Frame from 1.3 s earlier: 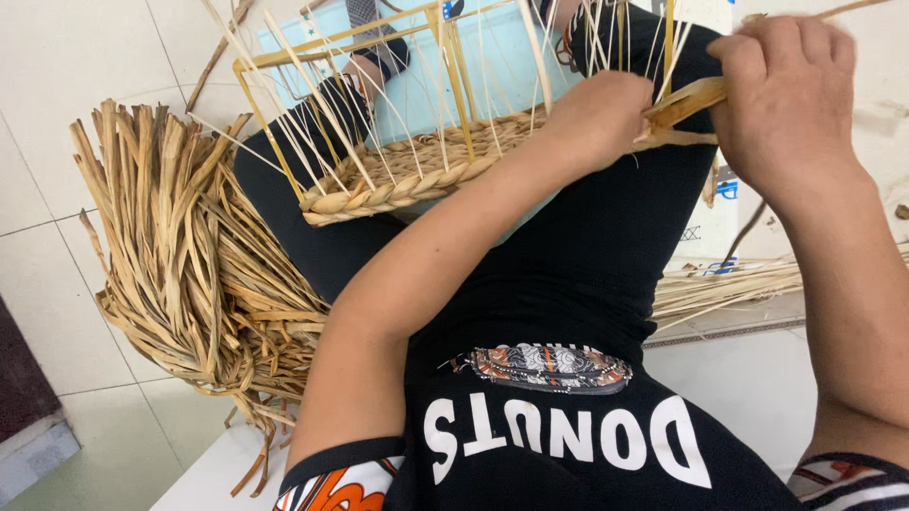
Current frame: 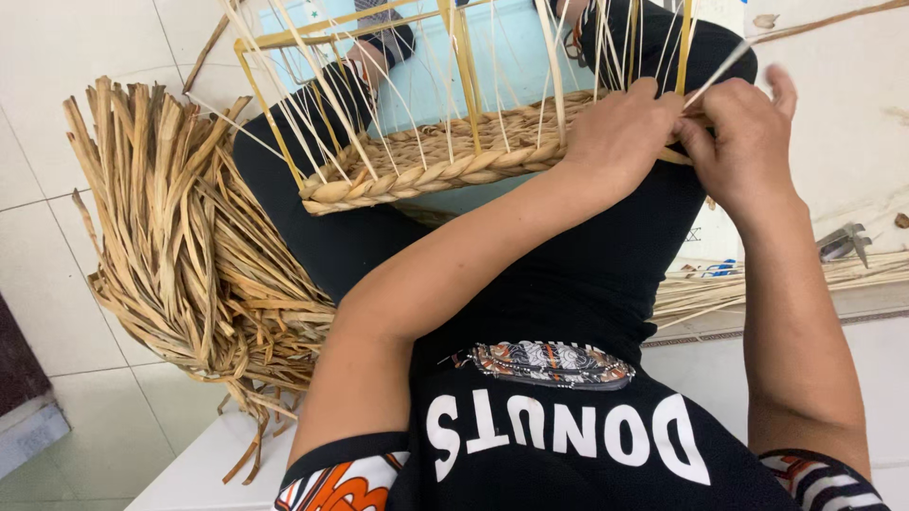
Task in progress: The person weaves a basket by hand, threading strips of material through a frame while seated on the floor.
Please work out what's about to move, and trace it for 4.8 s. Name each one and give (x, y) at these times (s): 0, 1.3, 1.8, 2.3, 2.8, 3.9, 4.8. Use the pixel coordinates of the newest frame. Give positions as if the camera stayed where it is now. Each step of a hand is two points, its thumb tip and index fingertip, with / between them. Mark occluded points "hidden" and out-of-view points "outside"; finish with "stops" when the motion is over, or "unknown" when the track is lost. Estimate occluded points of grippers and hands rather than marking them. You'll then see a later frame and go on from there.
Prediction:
partly woven basket with upright stakes: (476, 116) (477, 114) (473, 114) (499, 102) (489, 106) (472, 106) (475, 104)
bunch of loose straw strips: (263, 277) (263, 277) (263, 277) (263, 277) (270, 280) (267, 251) (257, 267)
left hand: (663, 125)/(662, 117) (672, 110)/(668, 98) (657, 112)/(655, 116) (170, 215)/(164, 220) (245, 277)/(243, 278) (313, 205)/(257, 201) (301, 287)/(274, 284)
right hand: (671, 126)/(690, 122) (701, 110)/(695, 103) (700, 76)/(716, 86) (748, 107)/(728, 116) (658, 153)/(652, 145) (545, 181)/(540, 166) (547, 176)/(546, 162)

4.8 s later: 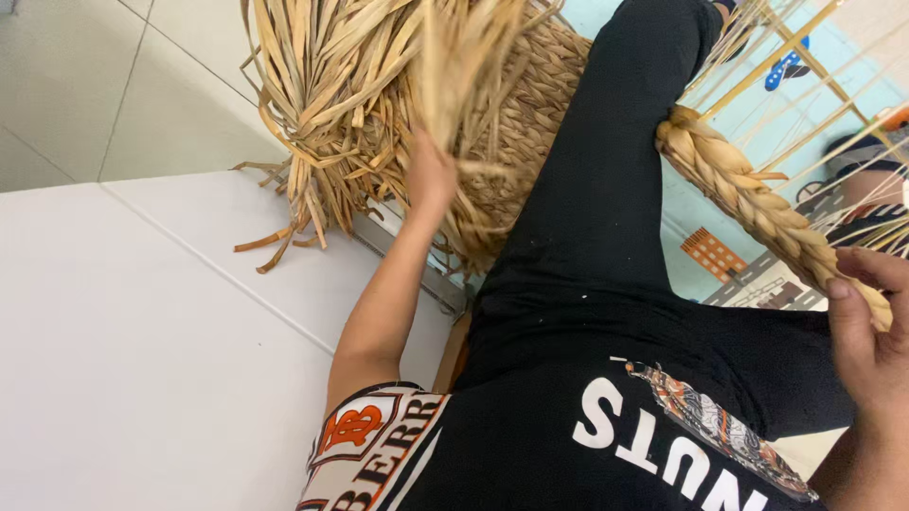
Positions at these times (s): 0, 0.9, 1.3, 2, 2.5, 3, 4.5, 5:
partly woven basket with upright stakes: (810, 163) (813, 152) (844, 178) (844, 178) (800, 179) (758, 163) (742, 142) outside
single flat tan straw strip: hidden (484, 55) (684, 128) outside outside outside outside outside
bunch of loose straw strips: (454, 106) (465, 133) stops
left hand: (455, 155)/(431, 129) (474, 79)/(468, 84) (727, 202)/(739, 178) (818, 175)/(816, 155) outside outside outside outside
right hand: (843, 285)/(856, 275) (833, 295)/(849, 285) (706, 272)/(736, 225) outside outside outside outside outside

